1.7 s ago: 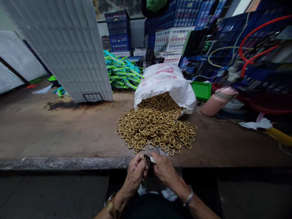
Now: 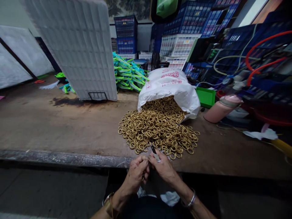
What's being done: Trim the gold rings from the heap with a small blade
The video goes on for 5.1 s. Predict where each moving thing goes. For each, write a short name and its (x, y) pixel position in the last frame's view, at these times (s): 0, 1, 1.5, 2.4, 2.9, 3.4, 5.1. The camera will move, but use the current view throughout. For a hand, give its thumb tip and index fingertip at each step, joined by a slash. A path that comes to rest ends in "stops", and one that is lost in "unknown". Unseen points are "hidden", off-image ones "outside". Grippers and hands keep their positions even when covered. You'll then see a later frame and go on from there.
small blade with white-wrapped handle: (156, 155) (153, 156) (151, 136) (164, 155) (160, 157) (159, 160) (148, 144)
handful of gold rings: (146, 167) (148, 166) (139, 175) (154, 164) (145, 165) (153, 161) hidden
left hand: (148, 159)/(148, 167) (149, 165)/(149, 171) (144, 161)/(144, 164) (152, 164)/(158, 161) (153, 162)/(154, 167) (153, 156)/(153, 163) unknown
right hand: (149, 156)/(150, 159) (157, 159)/(154, 158) (155, 138)/(152, 135) (156, 162)/(156, 159) (153, 157)/(155, 161) (158, 160)/(157, 163) (149, 147)/(146, 144)

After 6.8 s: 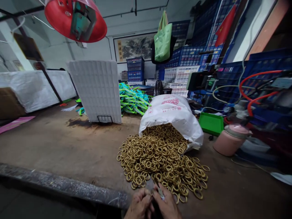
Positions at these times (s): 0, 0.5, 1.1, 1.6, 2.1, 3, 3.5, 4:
small blade with white-wrapped handle: (160, 192) (163, 188) (157, 195) (154, 193) (155, 179) hidden hidden hidden
left hand: (152, 191)/(151, 201) (154, 192)/(154, 200) (149, 190)/(149, 200) (151, 195)/(150, 205) (146, 190)/(148, 194) (152, 192)/(155, 191) unknown
right hand: (152, 188)/(152, 193) (156, 185)/(156, 194) (155, 195)/(152, 198) (162, 200)/(155, 196) (161, 183)/(156, 178) unknown

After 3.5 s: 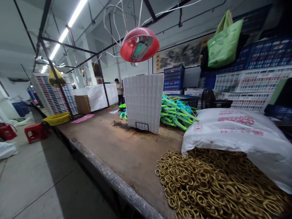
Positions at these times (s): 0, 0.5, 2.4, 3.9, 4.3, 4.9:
small blade with white-wrapped handle: hidden hidden (197, 208) hidden hidden outside

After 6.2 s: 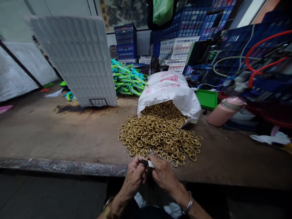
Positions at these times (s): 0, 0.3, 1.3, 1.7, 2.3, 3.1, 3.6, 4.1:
small blade with white-wrapped handle: (150, 164) (149, 164) (156, 154) (151, 143) (163, 147) (156, 156) stops
handful of gold rings: (144, 165) (144, 165) (148, 169) (140, 178) (143, 170) (146, 161) (145, 164) (145, 163)
left hand: (145, 161)/(144, 164) (145, 160)/(145, 162) (147, 166)/(148, 170) (144, 164)/(144, 168) (146, 156)/(146, 155) (148, 161)/(148, 166) (146, 161)/(146, 168) (146, 162)/(145, 168)
right hand: (155, 167)/(148, 166) (155, 167)/(149, 165) (160, 157)/(155, 154) (158, 147)/(152, 141) (154, 146)/(153, 149) (149, 155)/(151, 161) (145, 158)/(147, 163) (150, 157)/(149, 162)

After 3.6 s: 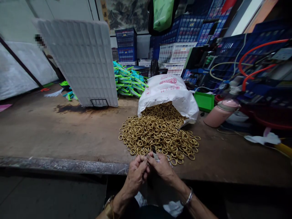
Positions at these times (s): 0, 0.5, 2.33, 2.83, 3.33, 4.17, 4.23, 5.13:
small blade with white-wrapped handle: (156, 155) (158, 155) (150, 149) (161, 150) (157, 151) (155, 153) (155, 154) (148, 163)
handful of gold rings: (146, 161) (146, 161) hidden (149, 153) (146, 157) (147, 159) (147, 159) (143, 165)
right hand: (146, 156)/(148, 161) (151, 155)/(150, 160) (158, 154)/(152, 147) (153, 151)/(154, 155) (149, 153)/(152, 159) (148, 155)/(148, 158) (148, 155)/(148, 158) (154, 168)/(149, 166)

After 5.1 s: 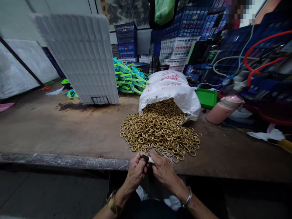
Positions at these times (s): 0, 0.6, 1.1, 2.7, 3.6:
small blade with white-wrapped handle: (150, 159) (152, 148) (140, 141) hidden (157, 154)
handful of gold rings: (145, 161) (141, 174) (134, 170) hidden (146, 157)
left hand: (147, 155)/(147, 160) (143, 160)/(146, 166) (135, 157)/(138, 164) unknown
right hand: (155, 164)/(150, 162) (155, 149)/(151, 149) (145, 144)/(141, 139) unknown

